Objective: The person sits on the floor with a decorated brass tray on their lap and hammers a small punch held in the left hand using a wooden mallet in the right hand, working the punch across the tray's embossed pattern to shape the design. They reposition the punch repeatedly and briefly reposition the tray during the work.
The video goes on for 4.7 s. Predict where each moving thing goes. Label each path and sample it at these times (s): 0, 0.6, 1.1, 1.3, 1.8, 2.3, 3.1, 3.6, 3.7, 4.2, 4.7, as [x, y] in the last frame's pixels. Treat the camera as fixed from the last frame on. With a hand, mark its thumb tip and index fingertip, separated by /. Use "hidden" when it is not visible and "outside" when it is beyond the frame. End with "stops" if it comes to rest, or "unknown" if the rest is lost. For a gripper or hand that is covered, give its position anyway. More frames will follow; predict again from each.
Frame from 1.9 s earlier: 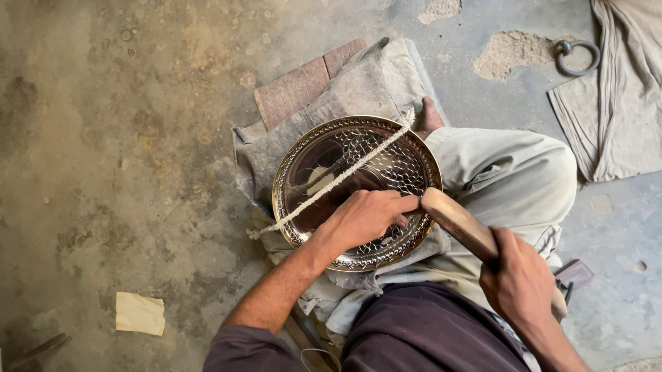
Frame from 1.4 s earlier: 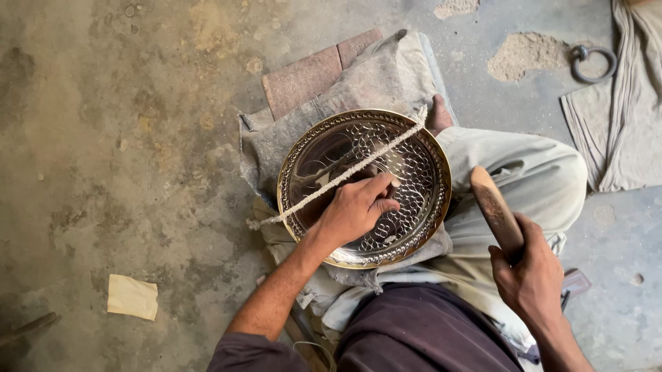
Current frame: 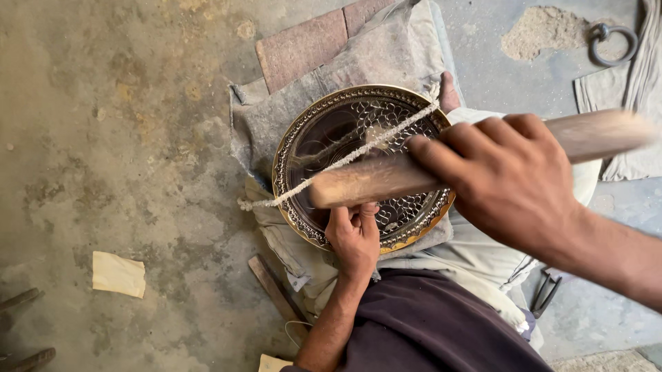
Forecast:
wooden mallet: [481, 160] [522, 196] [513, 267] [498, 249] [530, 197] [466, 168] [429, 181] [485, 167] [494, 185] [485, 246] [511, 211]
small metal punch: hidden [403, 187] [429, 216] [413, 181] [400, 185] [368, 190] [373, 189] [376, 188] [386, 192] [422, 211] [377, 192]
left hand: [373, 200]/[364, 203] [405, 199]/[408, 178] [407, 209]/[430, 209] [402, 194]/[415, 181] [399, 200]/[399, 173] [384, 198]/[373, 186] [364, 207]/[358, 208] [389, 200]/[381, 185] [395, 203]/[389, 187] [402, 214]/[416, 208] [387, 205]/[379, 184]
right hand: [450, 171]/[423, 138] [517, 199]/[507, 161] [487, 261]/[512, 243] [482, 255]/[503, 232] [509, 213]/[529, 187] [475, 174]/[457, 143] [422, 185]/[395, 148] [493, 175]/[473, 155] [489, 183]/[477, 160] [485, 253]/[496, 227] [517, 215]/[515, 193]

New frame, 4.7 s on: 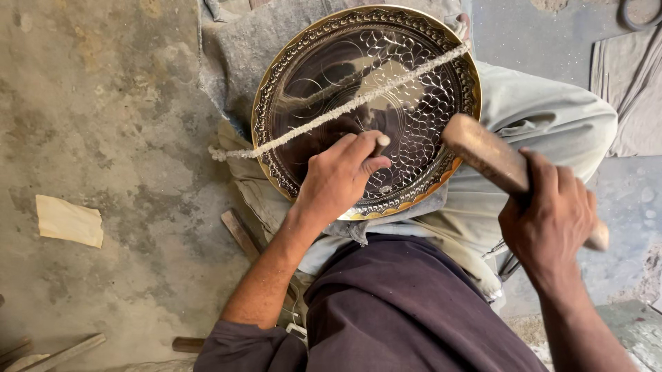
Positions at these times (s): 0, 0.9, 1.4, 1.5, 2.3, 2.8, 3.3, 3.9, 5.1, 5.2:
wooden mallet: [522, 179] [472, 137] [476, 126] [463, 122] [505, 219] [542, 178] [500, 138] [434, 134] [458, 123] [453, 116]
small metal punch: [380, 145] [360, 155] [349, 161] [347, 162] [427, 183] [362, 149] [372, 153] [333, 179] [348, 172] [348, 163]
left hand: [391, 162]/[383, 136] [357, 171]/[345, 170] [360, 170]/[349, 167] [369, 165]/[356, 163] [401, 178]/[414, 175] [378, 165]/[365, 138] [381, 169]/[377, 145] [353, 176]/[340, 174] [364, 171]/[348, 170] [372, 170]/[354, 166]
right hand: [528, 183]/[532, 158] [447, 141]/[422, 106] [447, 120]/[421, 94] [468, 118]/[447, 85] [486, 226]/[502, 201] [512, 178]/[537, 154] [507, 149]/[506, 111] [445, 138]/[414, 105] [467, 126]/[433, 95] [466, 131]/[444, 91]

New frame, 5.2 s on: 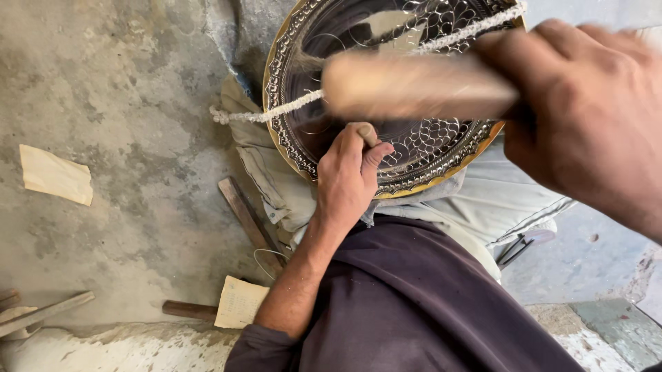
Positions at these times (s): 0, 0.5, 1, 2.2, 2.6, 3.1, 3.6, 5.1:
wooden mallet: [502, 88] [530, 168] [495, 215] [510, 124] [503, 161] [546, 198] [521, 223] [559, 88]
small metal punch: [367, 134] [406, 150] [444, 166] [346, 147] [340, 159] [340, 126] [438, 156] [355, 149]
left hand: [393, 144]/[373, 139] [416, 150]/[426, 136] [422, 160]/[433, 156] [370, 150]/[354, 151] [366, 154]/[351, 152] [363, 138]/[354, 125] [417, 169]/[438, 147] [379, 151]/[362, 150]
right hand: [513, 107]/[496, 57] [525, 174]/[529, 142] [486, 222]/[503, 195] [454, 122]/[445, 70] [486, 157]/[485, 111] [512, 207]/[547, 197] [488, 246]/[531, 214] [469, 104]/[452, 51]

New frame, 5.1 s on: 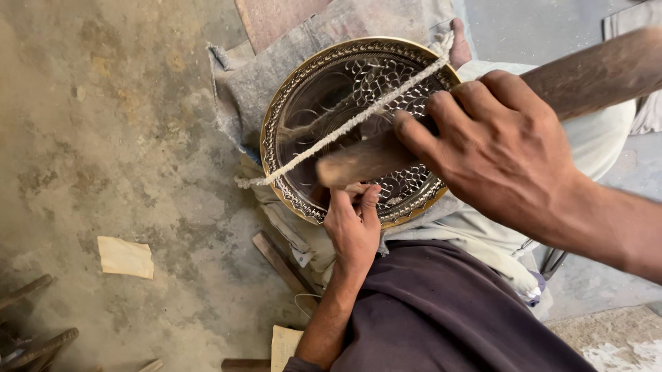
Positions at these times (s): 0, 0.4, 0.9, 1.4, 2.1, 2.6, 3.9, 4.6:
wooden mallet: [491, 112] [521, 139] [520, 213] [540, 183] [458, 113] [468, 181] [522, 145] [483, 116]
small metal punch: [355, 189] [386, 172] [436, 179] [347, 178] [347, 191] [343, 188] [359, 177] [370, 178]
left hand: [376, 187]/[361, 188] [398, 177]/[386, 165] [408, 187]/[426, 180] [372, 178]/[358, 178] [369, 186]/[355, 194] [366, 185]/[358, 188] [378, 176]/[365, 178] [391, 179]/[374, 180]
right hand: [426, 139]/[397, 104] [510, 148]/[477, 100] [520, 237]/[520, 195] [516, 208]/[544, 166] [406, 140]/[375, 111] [464, 184]/[407, 150] [528, 159]/[509, 113] [450, 118]/[413, 87]

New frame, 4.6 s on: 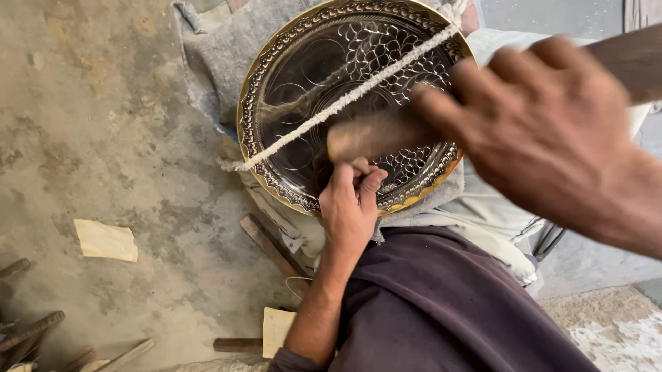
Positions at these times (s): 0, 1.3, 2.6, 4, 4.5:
wooden mallet: [496, 101] [542, 188] [458, 118] [588, 134] [511, 111]
small metal punch: [361, 166] [437, 166] [355, 179] [438, 148] [391, 148]
left hand: [384, 168]/[366, 168] [408, 173]/[426, 160] [379, 175]/[362, 174] [409, 160]/[429, 148] [403, 160]/[392, 144]
right hand: [456, 103]/[414, 63] [531, 195]/[553, 157] [445, 119]/[390, 83] [545, 169]/[565, 133] [524, 118]/[505, 77]

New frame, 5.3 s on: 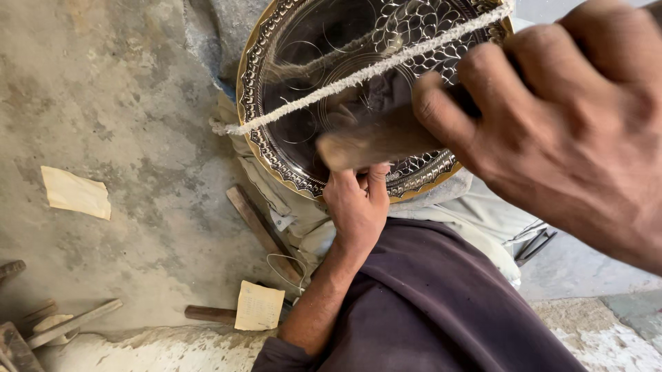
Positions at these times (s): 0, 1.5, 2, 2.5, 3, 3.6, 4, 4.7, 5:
wooden mallet: [496, 103] [574, 154] [506, 121] [477, 100] [444, 110] [567, 81] [589, 143] [546, 136] [522, 91]
small metal punch: hidden [450, 142] [383, 145] [350, 161] [376, 149] [411, 134] [428, 124] [432, 128] [391, 130]
left hand: [384, 158]/[371, 158] [416, 146]/[437, 134] [395, 149]/[382, 142] [379, 152]/[363, 152] [383, 154]/[376, 152] [421, 155]/[409, 134] [425, 146]/[431, 112] [419, 135]/[435, 121] [408, 145]/[396, 130]
right hand: [475, 111]/[436, 58] [567, 159]/[593, 123] [546, 122]/[518, 85] [472, 103]/[459, 62] [463, 107]/[437, 54] [594, 115]/[564, 68] [592, 157]/[598, 115] [549, 148]/[561, 105] [563, 135]/[532, 89]

